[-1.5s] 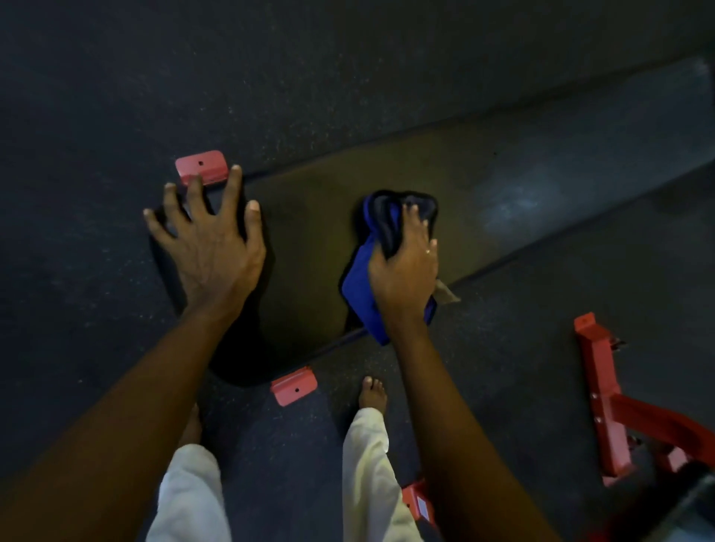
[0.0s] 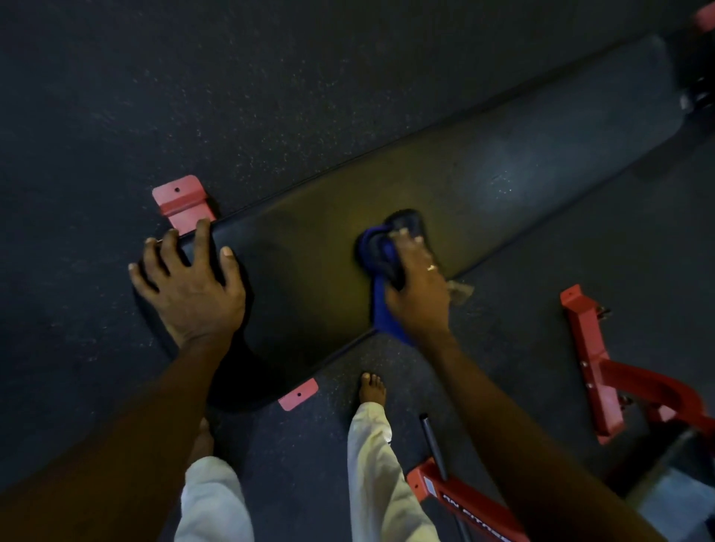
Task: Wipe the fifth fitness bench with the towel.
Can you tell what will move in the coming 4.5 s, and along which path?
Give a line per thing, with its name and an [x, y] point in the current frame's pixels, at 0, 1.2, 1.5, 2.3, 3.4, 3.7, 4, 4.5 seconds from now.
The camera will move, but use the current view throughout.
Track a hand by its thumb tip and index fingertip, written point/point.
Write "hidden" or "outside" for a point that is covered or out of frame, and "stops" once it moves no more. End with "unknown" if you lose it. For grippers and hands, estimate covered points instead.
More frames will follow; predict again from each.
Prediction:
blue and black towel: [394, 272] [434, 269] [417, 227] [383, 191] [462, 195] [493, 213] [534, 212] [535, 198]
left hand: [220, 250]/[195, 224] [315, 207]/[286, 178] [311, 204]/[284, 178] [304, 208]/[280, 182] [384, 171]/[358, 145] [422, 160]/[393, 134] [427, 161]/[401, 128] [426, 161]/[406, 128]
right hand: [389, 278]/[400, 235] [423, 257]/[460, 230] [399, 226]/[407, 178] [355, 183]/[360, 148] [449, 215]/[445, 167] [481, 208]/[510, 181] [530, 202]/[558, 186] [520, 188]/[548, 163]

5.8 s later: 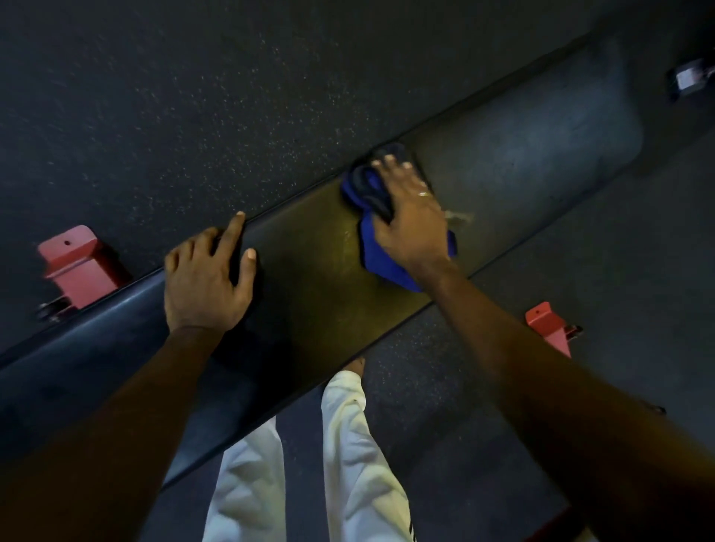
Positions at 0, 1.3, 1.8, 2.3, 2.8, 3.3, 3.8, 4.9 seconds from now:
blue and black towel: [391, 218] [469, 269] [489, 201] [440, 156] [483, 134] [506, 197] [530, 223] [574, 143]
left hand: [249, 250]/[232, 216] [368, 208]/[346, 153] [365, 206]/[342, 151] [367, 204]/[340, 160] [371, 201]/[345, 161] [371, 199]/[344, 159] [474, 135]/[452, 96] [480, 125]/[449, 97]
right hand: [377, 214]/[385, 162] [473, 251]/[514, 242] [472, 188]/[503, 150] [408, 141]/[426, 106] [458, 117]/[485, 84] [490, 188]/[525, 153] [535, 197]/[572, 194] [556, 126]/[583, 90]

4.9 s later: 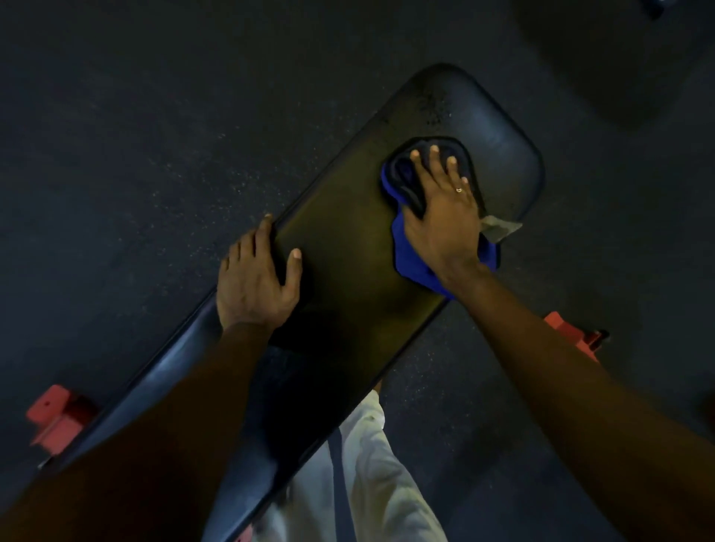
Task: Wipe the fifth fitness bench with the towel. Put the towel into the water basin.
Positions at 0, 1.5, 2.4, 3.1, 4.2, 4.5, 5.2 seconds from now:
blue and black towel: [433, 215] [410, 149] [487, 203] [497, 165] [509, 178] [596, 154] hidden
left hand: [298, 248]/[265, 220] [289, 249]/[268, 225] [377, 150]/[351, 123] [382, 149]/[350, 126] [379, 153]/[345, 140] [395, 130]/[354, 109] unknown
right hand: [404, 204]/[420, 152] [384, 147]/[407, 94] [478, 186]/[526, 150] [499, 142]/[516, 117] [517, 153]/[517, 144] [613, 115]/[607, 99] unknown

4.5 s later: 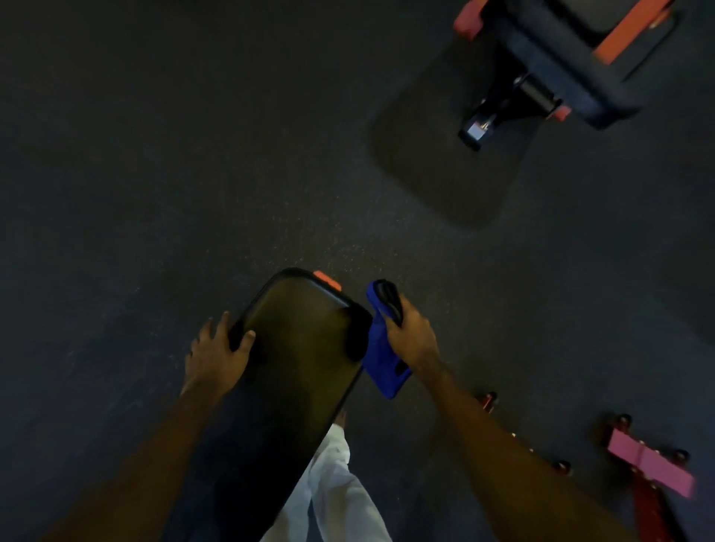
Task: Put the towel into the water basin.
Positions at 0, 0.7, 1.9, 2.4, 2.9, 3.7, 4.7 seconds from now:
blue and black towel: [385, 338] [596, 138] outside outside outside outside outside
left hand: [252, 333]/[225, 313] [179, 29]/outside unknown
right hand: [388, 315]/[389, 297] [620, 50]/outside unknown

